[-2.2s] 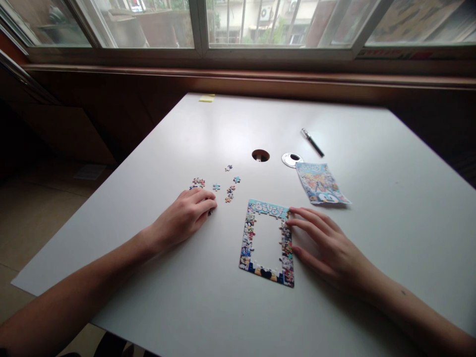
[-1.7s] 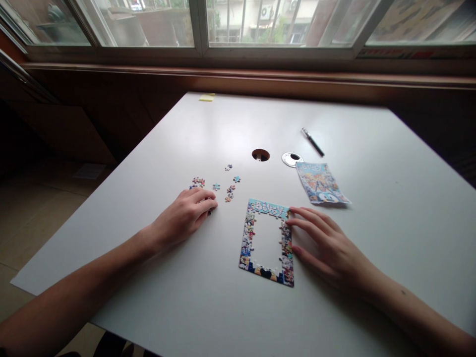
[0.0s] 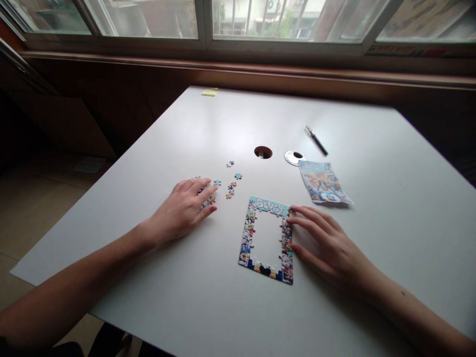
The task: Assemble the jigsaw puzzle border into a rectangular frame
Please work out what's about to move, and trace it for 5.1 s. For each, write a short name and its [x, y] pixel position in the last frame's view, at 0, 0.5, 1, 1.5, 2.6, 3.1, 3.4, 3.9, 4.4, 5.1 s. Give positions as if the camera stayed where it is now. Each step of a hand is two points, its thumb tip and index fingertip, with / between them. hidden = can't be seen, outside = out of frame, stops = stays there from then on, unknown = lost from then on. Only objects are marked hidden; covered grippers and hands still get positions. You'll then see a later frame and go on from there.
left hand: [214, 206]/[219, 190] [216, 212]/[223, 195] [215, 209]/[221, 199] [204, 194]/[202, 197] [207, 199]/[208, 202] [206, 199]/[206, 203] [206, 198]/[205, 204] [211, 199]/[212, 189] [214, 207]/[218, 190] [212, 204]/[215, 194]

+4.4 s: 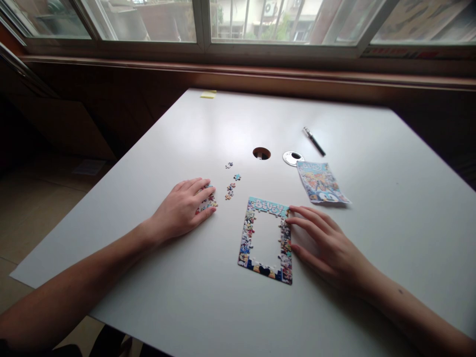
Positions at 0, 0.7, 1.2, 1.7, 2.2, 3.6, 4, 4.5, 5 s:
left hand: [213, 208]/[217, 191] [211, 205]/[214, 195] [203, 194]/[200, 192] [200, 194]/[195, 199] [203, 199]/[201, 202] [199, 199]/[201, 201] [198, 198]/[202, 195] stops

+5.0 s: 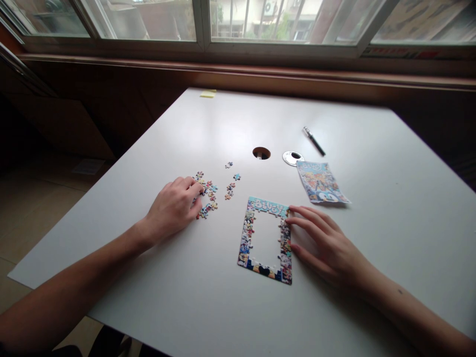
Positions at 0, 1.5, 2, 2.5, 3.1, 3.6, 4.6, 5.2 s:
left hand: [200, 197]/[203, 193] [195, 203]/[197, 205] [196, 204]/[199, 204] [196, 207]/[198, 208] [197, 208]/[197, 209] [203, 206]/[198, 209] [202, 206]/[197, 210] [206, 208]/[203, 206]

